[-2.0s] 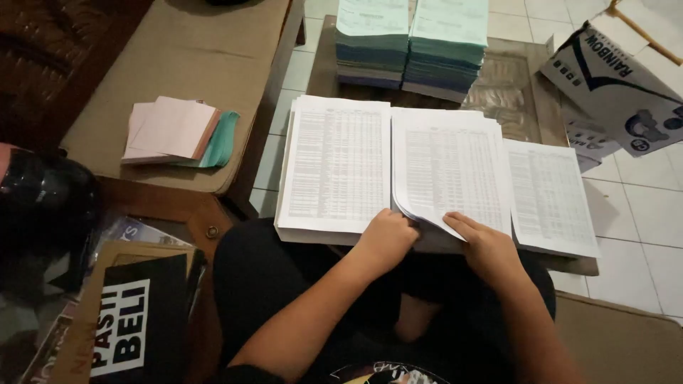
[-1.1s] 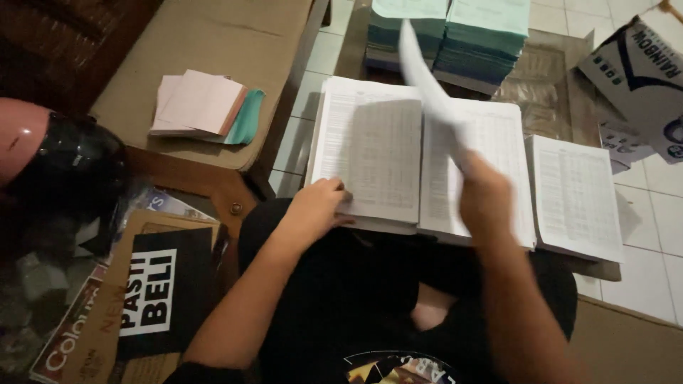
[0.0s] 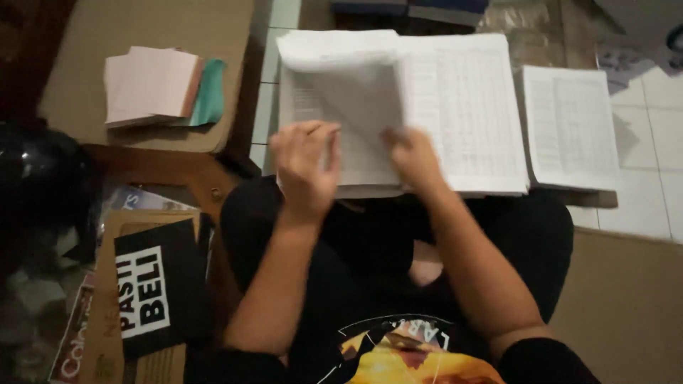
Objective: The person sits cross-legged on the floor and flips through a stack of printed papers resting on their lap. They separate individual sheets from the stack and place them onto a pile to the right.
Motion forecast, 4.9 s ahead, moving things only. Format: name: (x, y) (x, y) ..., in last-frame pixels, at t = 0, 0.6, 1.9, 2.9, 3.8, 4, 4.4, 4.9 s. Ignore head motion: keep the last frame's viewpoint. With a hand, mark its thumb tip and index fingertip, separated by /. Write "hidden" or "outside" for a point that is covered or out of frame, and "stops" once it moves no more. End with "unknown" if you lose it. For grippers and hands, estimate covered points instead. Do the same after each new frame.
sheaf of printed white sheets: (347, 96) (462, 93) (346, 98) (491, 69) (398, 55) (352, 97) (350, 104) (412, 111)
left hand: (342, 142)/(345, 136) (438, 180)/(430, 179) (317, 188)/(313, 182) (443, 194)/(427, 181) (335, 190)/(333, 166) (322, 194)/(318, 186) (328, 158)/(328, 156) (354, 111)/(339, 99)
right hand: (394, 142)/(388, 137) (500, 147)/(476, 132) (367, 165)/(352, 160) (535, 124)/(523, 98) (431, 112)/(419, 99) (363, 160)/(348, 148) (356, 165)/(346, 155) (490, 116)/(496, 113)

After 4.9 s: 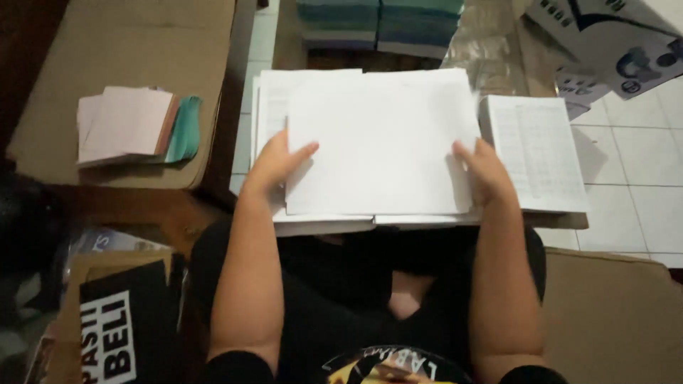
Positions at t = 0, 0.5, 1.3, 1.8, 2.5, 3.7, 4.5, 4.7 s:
sheaf of printed white sheets: (379, 142) (428, 102) (420, 133) (425, 143) (412, 153) (409, 139) (400, 142) (412, 134)
left hand: (320, 145)/(307, 133) (323, 139)/(299, 103) (322, 141)/(321, 123) (315, 142)/(316, 121) (309, 138)/(317, 121) (314, 135)/(302, 114) (290, 150)/(312, 118) (304, 143)/(287, 96)
right hand: (454, 144)/(461, 140) (497, 151)/(524, 112) (497, 153)/(500, 140) (516, 156)/(592, 133) (532, 151)/(535, 129) (495, 157)/(505, 127) (504, 171)/(494, 161) (500, 171)/(551, 113)

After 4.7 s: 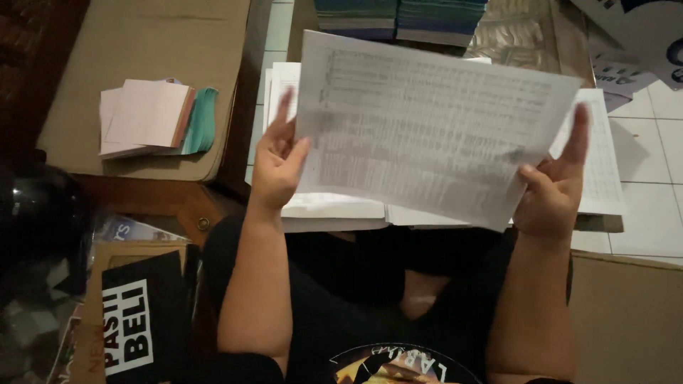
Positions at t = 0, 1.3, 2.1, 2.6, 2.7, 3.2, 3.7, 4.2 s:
sheaf of printed white sheets: (425, 130) (392, 143) (405, 89) (381, 97) (376, 107) (406, 98) outside (614, 152)
left hand: (310, 139)/(292, 90) (313, 149)/(316, 133) (280, 151)/(277, 145) (280, 140)/(279, 129) (290, 140)/(285, 120) (352, 162)/(353, 145) (592, 200)/(605, 213) (522, 167)/(505, 166)
right hand: (523, 171)/(585, 108) (401, 130)/(392, 105) (446, 114)/(442, 126) (403, 143)/(408, 116) (397, 151)/(399, 127) (466, 185)/(480, 159) outside (654, 173)/(654, 158)

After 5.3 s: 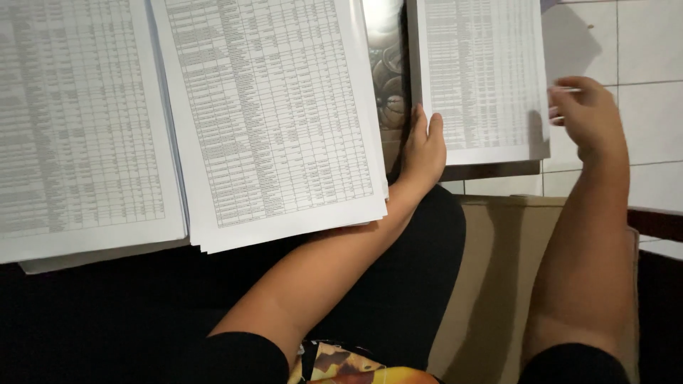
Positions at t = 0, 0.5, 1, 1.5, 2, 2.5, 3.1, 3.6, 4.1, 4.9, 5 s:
sheaf of printed white sheets: (272, 112) (272, 112) (272, 112) (272, 112) (264, 112) (260, 113) (136, 108) (45, 90) (38, 116) (266, 92) (290, 115)
left hand: (434, 115)/(418, 106) (438, 116)/(418, 106) (457, 155)/(420, 123) (267, 252)/(255, 224) (226, 236)/(230, 232) (44, 281)/(68, 264) (53, 245)/(31, 232) (68, 247)/(53, 241) outside (256, 245)/(227, 225) (242, 240)/(228, 225)
right hand: (553, 89)/(554, 84) (539, 114)/(520, 116) (572, 125)/(583, 107) (325, 248)/(329, 233) (302, 246)/(314, 224) (271, 241)/(255, 227) (103, 252)/(77, 222) (39, 231)/(12, 213) (22, 269)/(7, 222) (243, 226)/(210, 190) (256, 218)/(243, 200)

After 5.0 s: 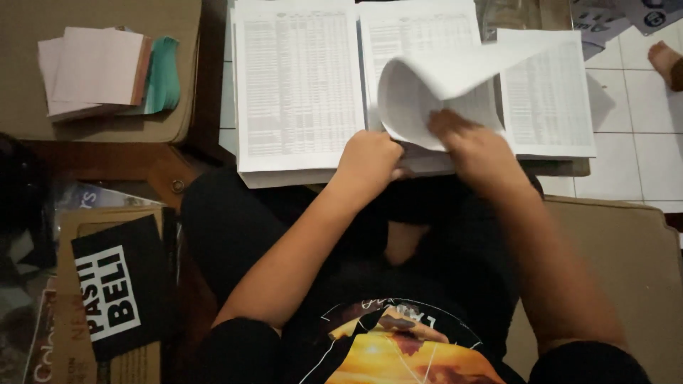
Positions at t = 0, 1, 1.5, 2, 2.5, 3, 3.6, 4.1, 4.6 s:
sheaf of printed white sheets: (454, 85) (327, 55) (295, 85) (297, 97) (296, 102) (452, 68) (430, 91) (383, 49) (301, 102)
left hand: (397, 176)/(390, 163) (286, 171)/(269, 171) (266, 171)/(262, 175) (260, 180)/(249, 169) (253, 164)/(249, 161) (389, 151)/(383, 145) (403, 148)/(402, 155) (282, 175)/(273, 163) (262, 170)/(262, 172)
right hand: (443, 137)/(430, 128) (350, 95)/(325, 61) (294, 138)/(282, 129) (297, 153)/(283, 145) (294, 158)/(283, 144) (506, 48)/(513, 33) (436, 165)/(422, 136) (392, 78)/(380, 64) (304, 159)/(285, 144)

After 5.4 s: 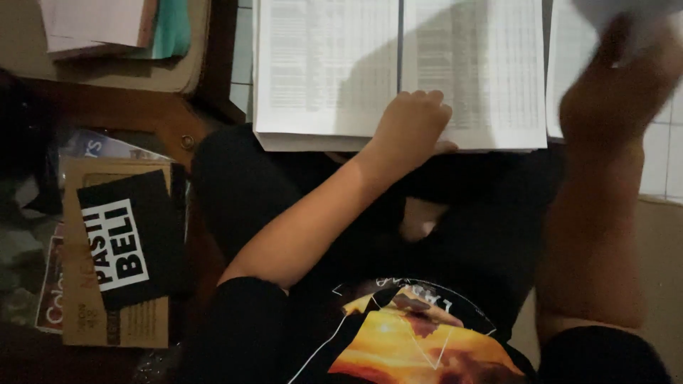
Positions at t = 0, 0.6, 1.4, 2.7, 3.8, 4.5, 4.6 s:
sheaf of printed white sheets: (624, 16) (481, 57) (477, 56) (560, 4) (511, 9) (328, 21) (327, 22)
left hand: (453, 146)/(433, 126) (429, 147)/(424, 137) (431, 116)/(423, 120) (439, 144)/(436, 122) (314, 125)/(304, 106) (309, 133)/(294, 98) (302, 129)/(269, 89)
right hand: (577, 19)/(565, 15) (501, 130)/(470, 104) (494, 122)/(486, 115) (529, 69)/(515, 48) (517, 61)/(520, 93) (342, 99)/(319, 80) (342, 95)/(319, 81)

